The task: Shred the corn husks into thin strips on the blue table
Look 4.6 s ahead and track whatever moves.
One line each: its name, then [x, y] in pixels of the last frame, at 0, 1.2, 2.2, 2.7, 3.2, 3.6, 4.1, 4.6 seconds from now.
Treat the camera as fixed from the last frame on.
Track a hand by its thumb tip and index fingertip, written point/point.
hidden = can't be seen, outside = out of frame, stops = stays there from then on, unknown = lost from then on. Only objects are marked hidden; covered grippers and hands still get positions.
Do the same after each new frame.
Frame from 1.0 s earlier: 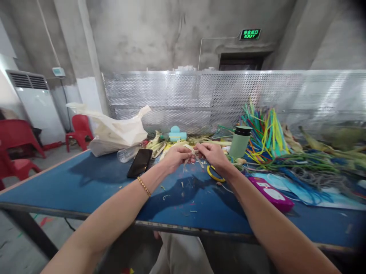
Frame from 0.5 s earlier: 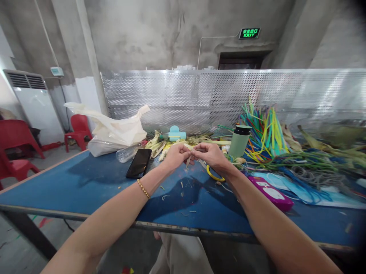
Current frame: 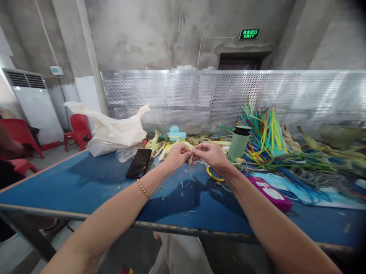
left hand: [192, 154]/[190, 154] [195, 153]/[193, 156] [197, 159]/[196, 159] [196, 154]/[193, 156] [192, 149]/[191, 152] stops
right hand: [192, 152]/[194, 151] [192, 151]/[191, 152] [192, 151]/[193, 155] [202, 141]/[200, 145] [191, 152]/[192, 156] stops

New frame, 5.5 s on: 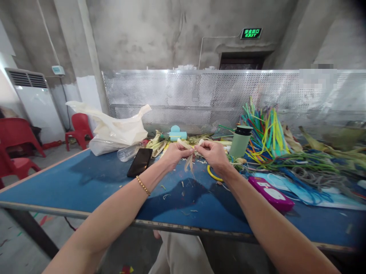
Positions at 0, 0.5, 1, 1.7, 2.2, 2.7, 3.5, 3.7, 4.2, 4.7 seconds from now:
pale corn husk strips: [192, 154] [193, 153] [192, 153] [194, 154] [194, 153] [192, 153] [191, 154] [186, 150] stops
left hand: [197, 151]/[195, 152] [196, 150]/[195, 154] [196, 149]/[195, 154] [198, 153]/[196, 154] [197, 154]/[197, 153] [197, 153]/[193, 154] [196, 152]/[193, 154] [191, 148]/[189, 148] stops
right hand: [192, 144]/[198, 153] [195, 145]/[200, 154] [193, 147]/[197, 151] [196, 147]/[198, 151] [197, 144]/[199, 153] [194, 151]/[196, 154] [193, 150]/[193, 154] [200, 143]/[199, 147] [186, 155]/[189, 163] [185, 157]/[188, 165]

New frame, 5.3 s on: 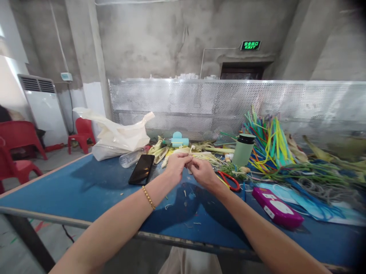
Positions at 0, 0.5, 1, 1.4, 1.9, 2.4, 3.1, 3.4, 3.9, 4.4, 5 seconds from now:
left hand: [195, 159]/[191, 160] [194, 156]/[192, 161] [194, 155]/[192, 160] [195, 154]/[191, 160] [195, 154]/[192, 156] [194, 152]/[191, 156] [198, 159]/[195, 164] [199, 158]/[194, 165] [194, 156]/[193, 159] [201, 158]/[196, 166] [200, 163]/[195, 170]
right hand: [188, 164]/[190, 171] [189, 163]/[192, 171] [190, 166]/[192, 172] [189, 166]/[191, 173] [189, 167]/[190, 173] [203, 148]/[203, 153] [198, 159]/[196, 160] [197, 159]/[197, 161] [200, 152]/[198, 159] [197, 153]/[201, 160] [197, 155]/[200, 163]

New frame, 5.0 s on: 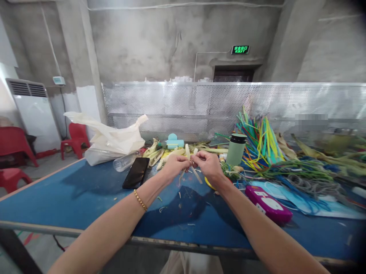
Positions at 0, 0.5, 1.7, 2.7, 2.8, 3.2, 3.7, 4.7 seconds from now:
left hand: [193, 164]/[189, 171] [195, 165]/[191, 170] [194, 165]/[190, 168] [193, 166]/[191, 168] [193, 166]/[191, 168] [192, 168]/[190, 171] [189, 160]/[184, 163] [191, 162]/[188, 164]
right hand: [191, 156]/[194, 164] [191, 159]/[192, 163] [193, 157]/[194, 165] [194, 162]/[194, 165] [194, 162]/[194, 165] [191, 163]/[191, 165] [195, 154]/[194, 156] [191, 162]/[191, 165]

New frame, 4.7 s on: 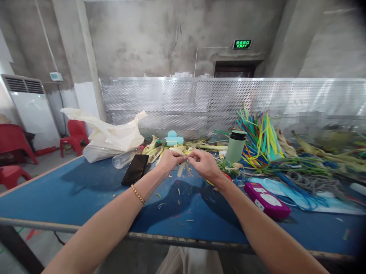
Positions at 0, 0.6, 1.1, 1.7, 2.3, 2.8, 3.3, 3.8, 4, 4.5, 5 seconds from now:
left hand: [190, 159]/[187, 161] [188, 154]/[185, 156] [188, 154]/[185, 156] [191, 156]/[188, 160] [192, 158]/[189, 162] [194, 159]/[190, 165] [195, 160]/[191, 164] [193, 161]/[189, 166] [195, 166]/[192, 168] [196, 166]/[191, 166] [195, 170]/[191, 169]
right hand: [190, 159]/[190, 162] [192, 152]/[191, 152] [189, 154]/[190, 153] [190, 157]/[190, 161] [190, 153]/[190, 156] [191, 154]/[194, 159] [192, 154]/[194, 159] [201, 146]/[201, 153] [191, 155]/[192, 158] [190, 157]/[191, 162] [189, 160]/[191, 164]

